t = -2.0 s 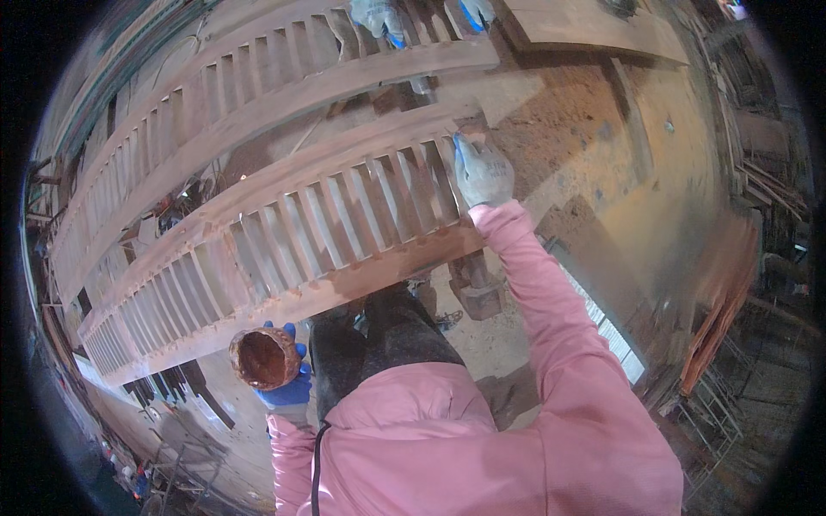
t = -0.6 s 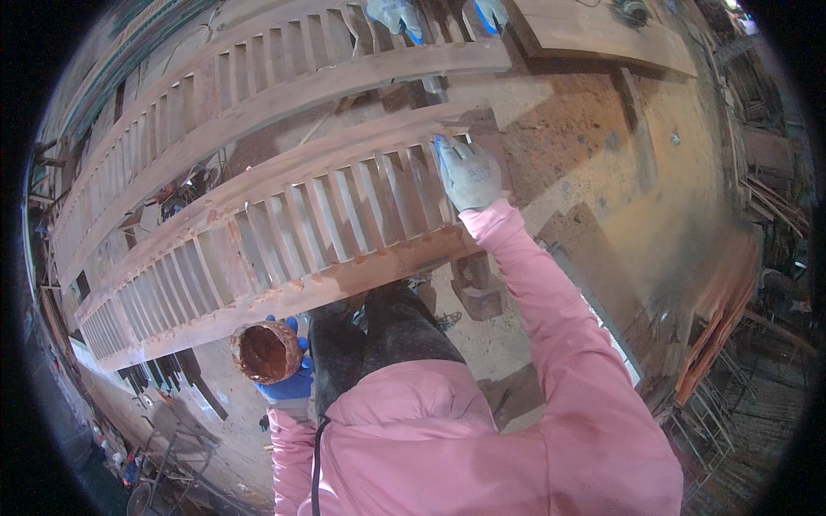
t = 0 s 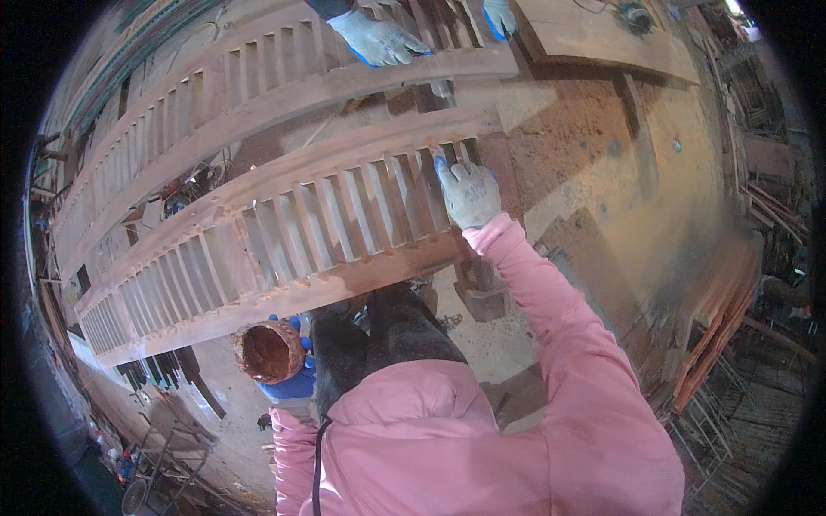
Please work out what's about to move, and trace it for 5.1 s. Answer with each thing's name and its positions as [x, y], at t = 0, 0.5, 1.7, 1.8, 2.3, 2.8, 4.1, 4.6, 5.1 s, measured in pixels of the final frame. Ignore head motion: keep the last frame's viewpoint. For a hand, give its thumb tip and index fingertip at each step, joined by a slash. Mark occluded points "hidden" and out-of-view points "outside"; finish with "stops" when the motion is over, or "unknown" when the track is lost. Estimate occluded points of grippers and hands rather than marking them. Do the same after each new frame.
round cup of brown wood filler: [268, 352] [267, 350] [261, 353] [263, 353] [265, 355] [267, 325] [261, 306] [232, 325] [232, 327]
narrow metal putty knife: [436, 151] [428, 143] [425, 143] [416, 137] [397, 159] [304, 245] [397, 169] [402, 151] [404, 152]
left hand: [297, 345]/[277, 321] [255, 348]/[266, 318] [276, 348]/[264, 324] [289, 346]/[268, 323] [288, 350]/[268, 327] [231, 323]/[255, 294] [222, 315]/[245, 281] [212, 336]/[225, 302] [214, 335]/[225, 304]
right hand: [450, 176]/[443, 156] [436, 170]/[428, 146] [433, 170]/[425, 150] [425, 165]/[417, 145] [417, 193]/[401, 169] [335, 255]/[324, 238] [413, 177]/[409, 171] [419, 172]/[409, 152] [424, 171]/[414, 150]

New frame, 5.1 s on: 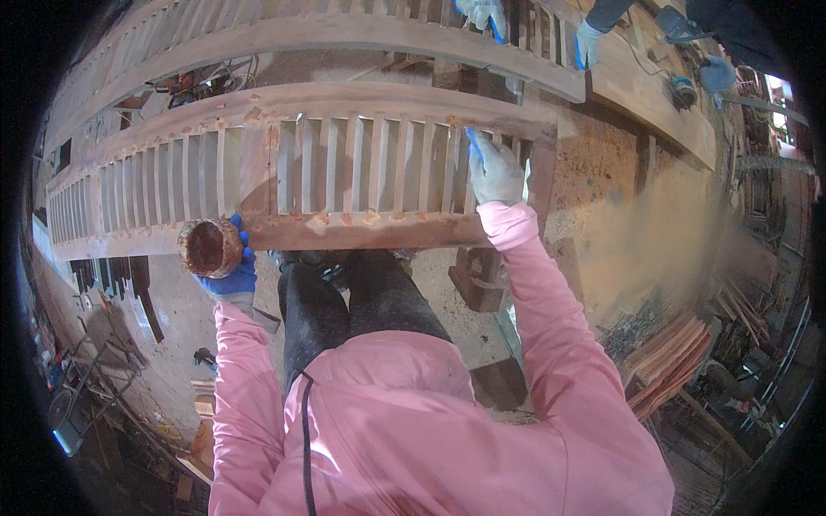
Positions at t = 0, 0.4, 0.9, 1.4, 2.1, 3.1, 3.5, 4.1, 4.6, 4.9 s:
round cup of brown wood filler: [210, 248] [195, 252] [187, 249] [188, 251] [192, 247] stops
narrow metal putty knife: [462, 126] [456, 128] [463, 127] [456, 122] [457, 124] [474, 122] [453, 119] [449, 117] [408, 125] [416, 120]
left hand: [190, 251]/[210, 220] [178, 258]/[188, 227] [172, 250]/[182, 221] [177, 251]/[183, 225] [179, 246]/[185, 223] [183, 244]/[190, 219] [180, 252]/[192, 222] [184, 246]/[191, 224] [182, 250]/[190, 224] [188, 241]/[191, 221]
right hand: [473, 151]/[472, 129] [470, 156]/[465, 134] [472, 154]/[469, 131] [461, 148]/[458, 126] [462, 155]/[458, 132] [480, 150]/[475, 125] [462, 145]/[456, 120] [449, 143]/[447, 118] [421, 159]/[409, 136] [427, 150]/[421, 123]

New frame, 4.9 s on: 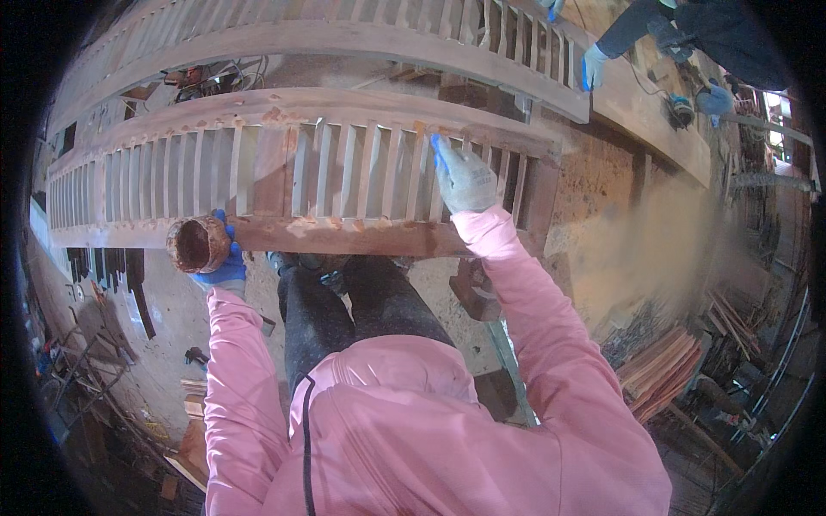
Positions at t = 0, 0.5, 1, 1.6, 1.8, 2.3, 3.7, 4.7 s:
round cup of brown wood filler: [199, 245] [201, 244] [198, 246] [199, 242] [199, 246] [203, 244] [210, 249] [209, 206]
narrow metal putty knife: [430, 133] [431, 131] [432, 129] [400, 125] [397, 135] [398, 133] hidden [203, 202]
left hand: [192, 237]/[196, 218] [187, 239]/[197, 218] [186, 243]/[196, 221] [194, 240]/[202, 217] [200, 239]/[202, 217] [193, 239]/[200, 217] [197, 247]/[205, 228] [177, 215]/[176, 187]
right hand: [439, 162]/[435, 136] [441, 162]/[438, 136] [443, 155]/[437, 130] [416, 152]/[406, 125] [414, 168]/[403, 145] [415, 157]/[403, 134] [384, 158]/[378, 135] [211, 203]/[210, 188]

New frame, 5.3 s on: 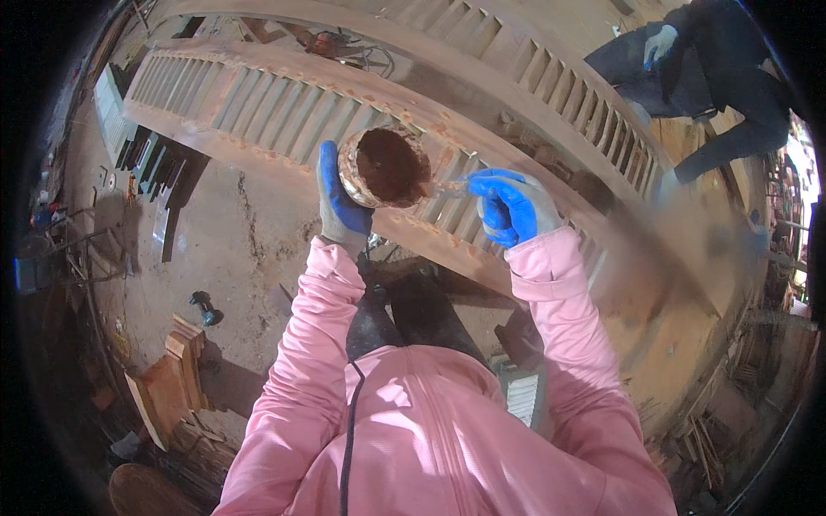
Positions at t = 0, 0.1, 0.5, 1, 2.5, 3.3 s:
round cup of brown wood filler: [385, 168] [385, 165] [324, 177] [310, 180] [299, 183] [307, 179]
narrow metal putty knife: [450, 188] [461, 198] [519, 177] [492, 173] [506, 182] [472, 159]
left hand: [359, 177]/[333, 146] [349, 170]/[335, 144] [288, 179]/[311, 159] [290, 177]/[308, 155] [276, 181]/[297, 161] [283, 175]/[309, 157]
right hand: [485, 181]/[474, 186] [496, 189]/[485, 192] [527, 183]/[522, 177] [499, 199]/[500, 178] [512, 209]/[515, 185] [479, 186]/[476, 166]

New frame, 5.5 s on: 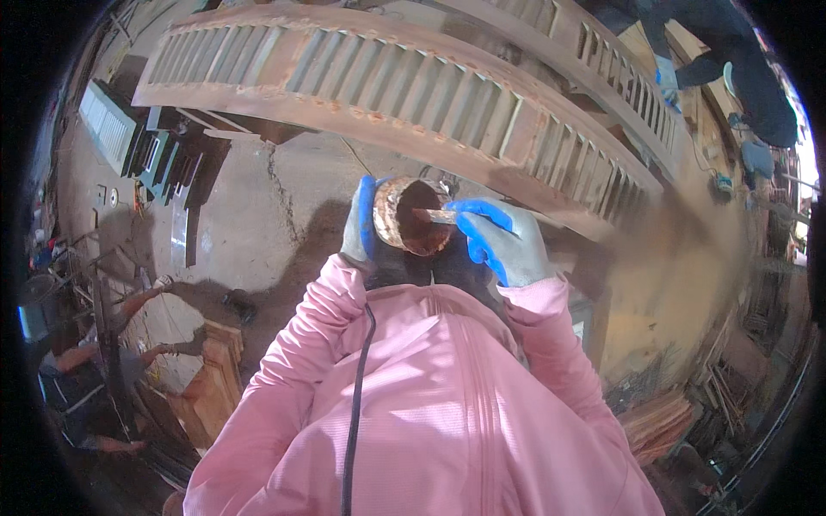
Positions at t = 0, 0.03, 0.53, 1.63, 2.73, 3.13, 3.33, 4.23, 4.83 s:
round cup of brown wood filler: [413, 215] [412, 216] [396, 207] [420, 174] [190, 188] [166, 187] [149, 174] [142, 194] [169, 219]
narrow metal putty knife: [438, 215] [434, 216] [400, 220] [457, 164] [171, 165] [165, 147] [179, 108] [163, 77] [186, 103]
left hand: [363, 179]/[405, 177] [361, 180]/[403, 179] [349, 179]/[376, 173] [358, 175]/[383, 156] [161, 204]/[174, 176] [142, 199]/[161, 171] [130, 179]/[150, 153] [131, 186]/[148, 179] [166, 209]/[176, 203]
right hand: [465, 214]/[450, 211] [460, 214]/[446, 212] [416, 218]/[409, 219] [489, 151]/[473, 154] [177, 144]/[177, 153] [171, 123]/[175, 131] [186, 88]/[189, 93] [161, 78]/[166, 77] [179, 114]/[186, 109]

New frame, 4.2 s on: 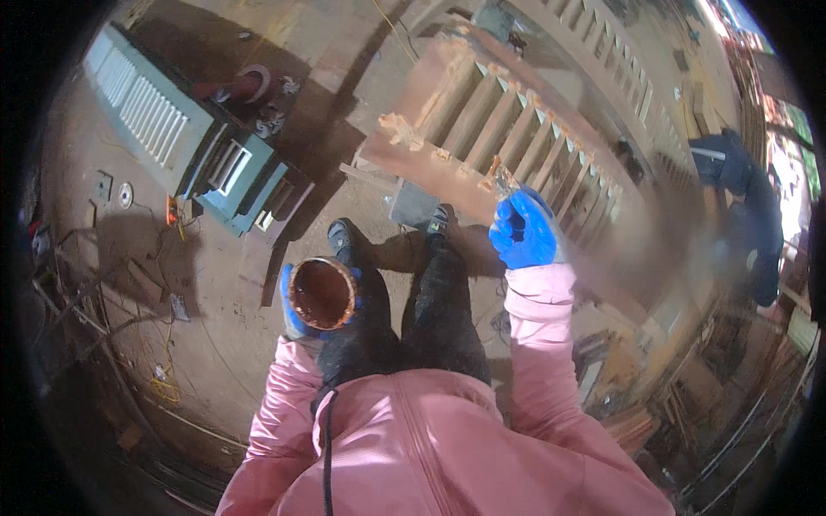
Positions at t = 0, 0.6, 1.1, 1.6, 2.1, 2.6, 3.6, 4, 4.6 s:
round cup of brown wood filler: [323, 294] [350, 317] [347, 286] [331, 167] [358, 136] [362, 144] [370, 149] stops
narrow metal putty knife: [503, 181] [518, 239] [462, 235] [393, 182] [392, 159] [390, 148] [406, 161] [395, 164] [406, 159]
left hand: [290, 275]/[326, 267] [334, 300]/[359, 297] [334, 274]/[355, 266] [314, 164]/[340, 146] [326, 139]/[349, 119] [330, 142]/[354, 125] stops
right hand: [522, 197]/[513, 188] [518, 258]/[509, 243] [470, 258]/[465, 233] [416, 211]/[414, 198] [424, 195]/[405, 184] [431, 190]/[403, 168] [443, 200]/[406, 182] [435, 195]/[392, 184] [438, 195]/[410, 177]

